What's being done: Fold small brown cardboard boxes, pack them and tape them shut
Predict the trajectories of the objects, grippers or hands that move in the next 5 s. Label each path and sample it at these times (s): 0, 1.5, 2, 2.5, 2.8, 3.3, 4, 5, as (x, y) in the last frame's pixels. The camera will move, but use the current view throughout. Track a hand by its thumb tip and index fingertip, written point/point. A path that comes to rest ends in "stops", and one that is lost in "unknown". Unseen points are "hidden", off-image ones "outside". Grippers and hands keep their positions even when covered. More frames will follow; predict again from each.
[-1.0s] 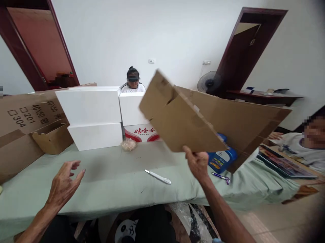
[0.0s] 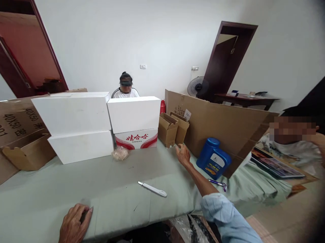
small brown cardboard box: (30, 152) (33, 144) (13, 165) (56, 198) (86, 208) (98, 197) (91, 194) (75, 207)
left hand: (90, 210)/(88, 213) (36, 144)/(31, 139) (7, 167)/outside (2, 204)/outside (45, 200)/(46, 202) outside/(62, 191) outside/(43, 202) outside/(52, 212)

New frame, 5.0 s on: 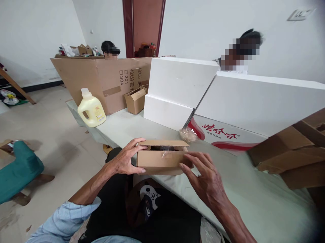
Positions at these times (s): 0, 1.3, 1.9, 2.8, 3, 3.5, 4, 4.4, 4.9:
small brown cardboard box: (162, 158) (159, 159) (162, 161) (156, 160) (157, 160) (158, 159) (160, 157) (161, 159) (159, 166)
strip of clear tape: (166, 155) (164, 163) (166, 185) (210, 150) (198, 136) (190, 134) hidden hidden hidden
left hand: (143, 170)/(148, 149) (141, 170)/(146, 152) (140, 168)/(146, 154) (139, 161)/(143, 150) (138, 163)/(143, 151) (138, 163)/(143, 152) (139, 166)/(147, 147) (137, 171)/(147, 144) (130, 169)/(150, 148)
right hand: (183, 163)/(183, 158) (170, 162)/(168, 166) (177, 192)/(173, 194) (215, 148)/(215, 155) (200, 135)/(202, 142) (191, 133)/(195, 133) (198, 142)/(196, 143) (181, 171)/(185, 153) (172, 180)/(168, 173)

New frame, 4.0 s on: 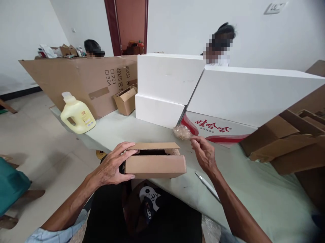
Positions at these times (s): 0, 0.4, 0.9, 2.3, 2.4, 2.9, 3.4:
small brown cardboard box: (154, 161) (154, 167) (153, 178) (234, 198) outside outside (304, 150)
left hand: (133, 172)/(138, 151) (131, 178)/(139, 148) (122, 177)/(142, 152) (145, 148)/(138, 137) (142, 150)/(139, 144) (141, 159)/(140, 157) (144, 160)/(142, 160)
right hand: (192, 140)/(190, 141) (177, 174)/(179, 154) (168, 186)/(162, 178) (218, 210)/(216, 195) (264, 218)/(261, 202) (296, 193)/(288, 194) (267, 153)/(264, 156)

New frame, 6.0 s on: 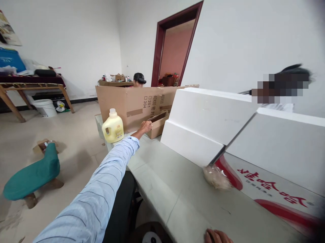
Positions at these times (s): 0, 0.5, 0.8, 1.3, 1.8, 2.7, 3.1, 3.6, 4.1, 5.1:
small brown cardboard box: (157, 126) (150, 136) (175, 195) (194, 231) (200, 220) (190, 224) (189, 224) (189, 230) (190, 233) (186, 222)
left hand: (154, 125)/(152, 123) (138, 129)/(138, 131) (149, 170)/(148, 172) (156, 205)/(157, 209) (145, 206)/(166, 196) (154, 222)/(158, 177) (154, 224)/(154, 190) (155, 230)/(160, 201) (155, 232)/(160, 204) (152, 223)/(154, 203)

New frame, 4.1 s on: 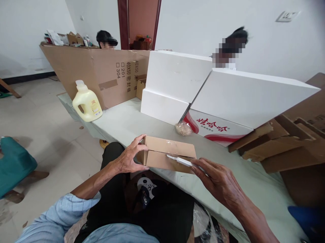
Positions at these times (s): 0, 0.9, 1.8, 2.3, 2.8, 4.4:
small brown cardboard box: (169, 155) (166, 151) (163, 150) (163, 150) (162, 150) outside
white utility knife: (184, 162) (206, 159) (209, 182) stops
left hand: (147, 167)/(148, 149) (144, 163)/(144, 151) (141, 167)/(146, 141) (142, 163)/(151, 138) (136, 164)/(150, 141) (143, 144)/(141, 142)
right hand: (193, 167)/(190, 166) (214, 159)/(214, 161) (177, 156)/(178, 151) (177, 161)/(175, 163) (175, 161)/(176, 151) (296, 208)/(290, 207)

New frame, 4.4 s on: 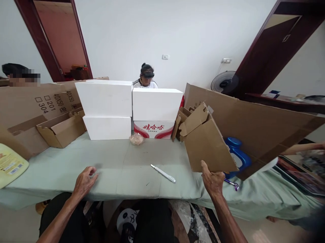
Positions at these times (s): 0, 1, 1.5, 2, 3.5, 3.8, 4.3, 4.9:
small brown cardboard box: (206, 142) (186, 126) (185, 123) (183, 117) hidden hidden hidden hidden
small brown cardboard box: (63, 130) (63, 130) (63, 130) (63, 130) (67, 126) (63, 129) (74, 156) (89, 178)
left hand: (97, 173)/(95, 172) (100, 174)/(99, 175) (100, 174)/(99, 176) (100, 174)/(99, 176) (64, 129)/(57, 124) (53, 133)/(52, 135) (58, 169)/(57, 170) (96, 166)/(94, 171)
right hand: (201, 160)/(202, 161) (183, 133)/(184, 136) (181, 130)/(183, 133) (179, 127)/(183, 127) (168, 156)/(169, 156) (169, 156)/(169, 156) (166, 154)/(166, 154) (137, 174)/(136, 164)

